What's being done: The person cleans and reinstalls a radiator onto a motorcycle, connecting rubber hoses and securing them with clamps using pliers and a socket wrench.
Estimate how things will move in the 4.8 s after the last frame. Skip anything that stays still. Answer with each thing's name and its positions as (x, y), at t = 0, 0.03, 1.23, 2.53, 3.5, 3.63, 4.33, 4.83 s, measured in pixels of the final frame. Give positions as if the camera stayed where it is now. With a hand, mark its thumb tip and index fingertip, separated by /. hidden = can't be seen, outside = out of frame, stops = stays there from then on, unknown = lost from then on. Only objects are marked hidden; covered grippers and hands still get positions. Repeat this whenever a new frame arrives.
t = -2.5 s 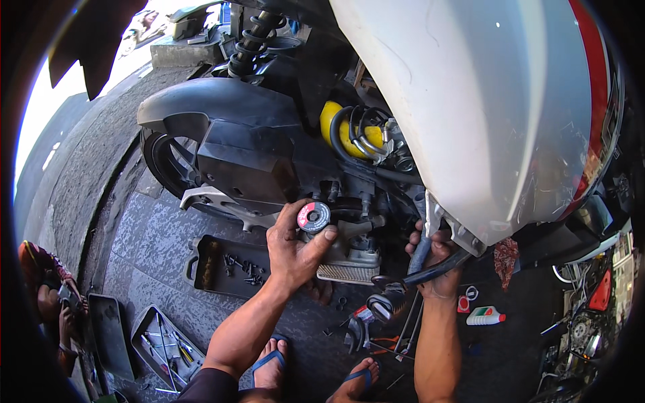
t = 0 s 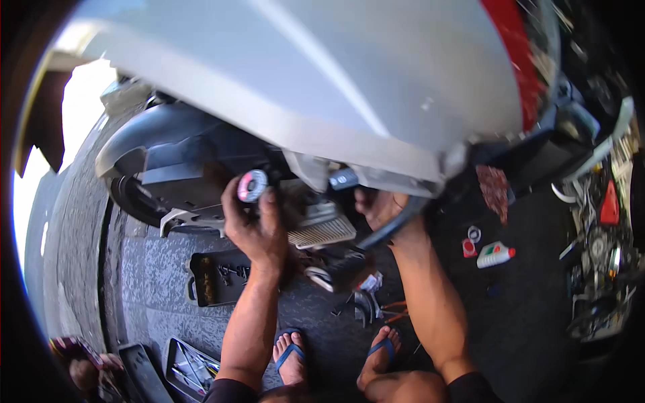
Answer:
small metal radiator with cap: (314, 224) (316, 224) (307, 223) stops
bent blue-grey rubber hose: (345, 179) (341, 177) (388, 227) (382, 218) (389, 217) stops
left hand: (266, 187)/(246, 176) (260, 187)/(242, 177) (256, 180)/(226, 168) (248, 183)/(228, 168) (241, 184)/(224, 170) stops
right hand: (387, 172)/(373, 161) (385, 172)/(372, 160) (396, 230)/(380, 223) (384, 223)/(373, 214) (394, 219)/(376, 215) stops

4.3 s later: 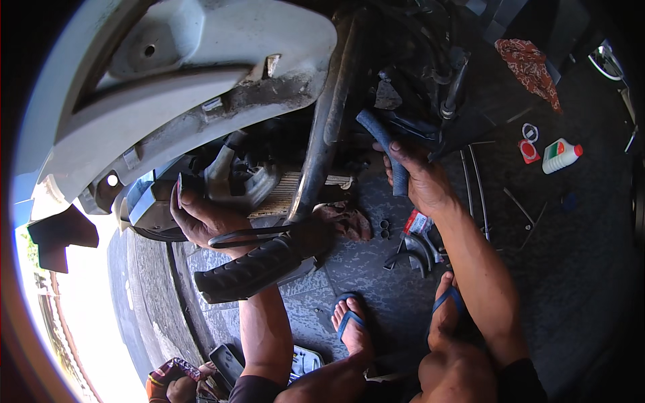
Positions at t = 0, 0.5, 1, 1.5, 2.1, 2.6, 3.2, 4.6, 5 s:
bent blue-grey rubber hose: (390, 148) (392, 148) (390, 147) (389, 148) (386, 151) (393, 151) (388, 145) (392, 157) (406, 185)
right hand: (394, 145)/(379, 149) (395, 146)/(378, 148) (392, 145)/(378, 148) (389, 144)/(376, 151) (386, 148)/(381, 151) (398, 152)/(382, 145) (390, 150)/(379, 141) (396, 162)/(391, 150) (408, 182)/(402, 171)

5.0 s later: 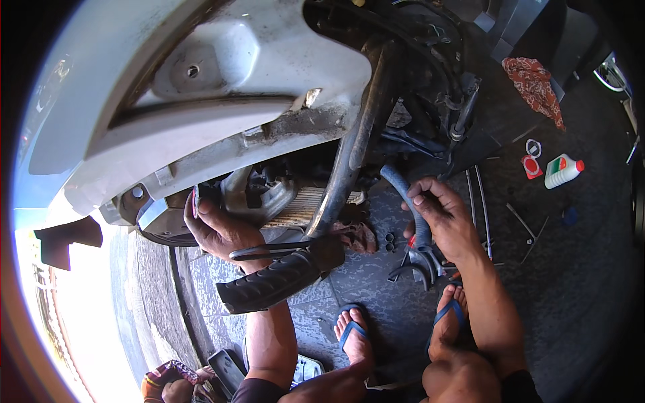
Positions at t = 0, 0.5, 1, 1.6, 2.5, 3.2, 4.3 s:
bent blue-grey rubber hose: (413, 201) (403, 159) (395, 159) (396, 162) hidden (391, 155) (402, 165)
right hand: (415, 198)/(410, 188) (397, 169)/(393, 165) (390, 165)/(384, 164) (392, 161)/(386, 167) unknown

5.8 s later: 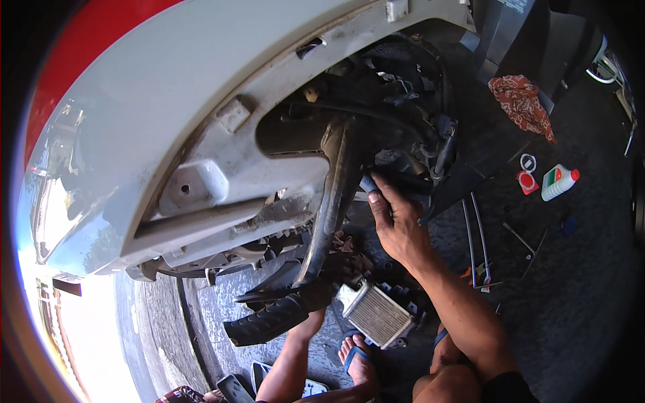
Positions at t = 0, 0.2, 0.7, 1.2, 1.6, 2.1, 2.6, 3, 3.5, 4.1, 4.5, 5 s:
bent blue-grey rubber hose: (368, 185) (366, 183) (365, 185) (356, 187) (358, 182) (369, 193) (359, 194) (355, 198) (355, 197) (354, 183) (371, 204) (370, 205)
left hand: (331, 292)/(317, 274) (278, 315)/(273, 265) (276, 325)/(281, 288) (282, 334)/(280, 283) (272, 330)/(275, 288) (297, 309)/(274, 290) (281, 305)/(273, 308) (285, 317)/(284, 291) (276, 307)/(258, 259) (277, 310)/(270, 251) (286, 308)/(292, 254) (387, 253)/(370, 241)
right hand: (371, 196)/(372, 177) (370, 194)/(372, 176) (364, 194)/(363, 183) (346, 199)/(354, 187) (353, 194)/(357, 177) (366, 191)/(357, 215) (358, 187)/(349, 216) (358, 190)/(346, 215) (357, 182)/(346, 212) (351, 182)/(351, 197) (364, 182)/(349, 203) (412, 212)/(400, 219)

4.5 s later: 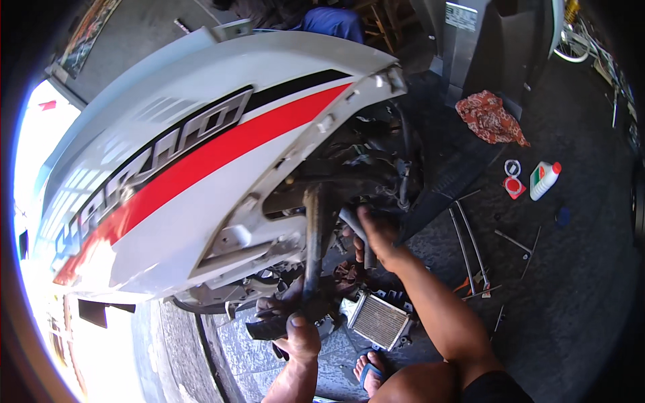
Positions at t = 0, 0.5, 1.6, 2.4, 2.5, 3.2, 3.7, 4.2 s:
left hand: (296, 318)/(300, 280) (383, 273)/(368, 264) (349, 357)/(348, 353) (298, 338)/(295, 334) (302, 328)/(300, 320) (302, 323)/(297, 312) (301, 319)/(299, 315) (309, 323)/(305, 321)
right hand: (355, 215)/(347, 235) (401, 235)/(393, 243) (434, 274)/(432, 272) (425, 323)/(426, 314) (429, 321)/(429, 313) (449, 324)/(448, 318) (454, 327)/(454, 320) (454, 331)/(456, 319)

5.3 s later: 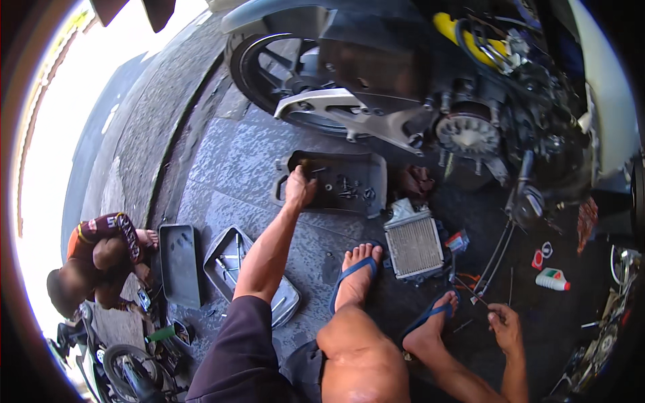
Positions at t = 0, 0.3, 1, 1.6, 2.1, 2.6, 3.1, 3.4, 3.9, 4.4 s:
small metal radiator with cap: (414, 246) (414, 246) (414, 246) (407, 261) (400, 268) (385, 260) (400, 259) (404, 261) (401, 257) (401, 257)
orange-handled pliers: (468, 282) (468, 282) (468, 282) (468, 282) (468, 282) (468, 282) (466, 277) (469, 283) (480, 325) (463, 334)
left hand: (313, 179)/(304, 170) (327, 183)/(322, 175) (423, 222)/(418, 204) (428, 231)/(421, 212) (419, 231)/(416, 215) (429, 227)/(425, 209) (432, 225)/(426, 219) (436, 234)/(430, 239) (445, 257)/(443, 264) (466, 301)/(457, 287)
right hand: (488, 315)/(488, 308) (479, 314)/(478, 307) (445, 279)/(444, 277) (414, 300)/(413, 300) (441, 232)/(442, 218) (470, 309)/(472, 308) (455, 274)/(453, 282) (469, 282)/(463, 288) (479, 323)/(478, 327) (492, 304)/(496, 306)

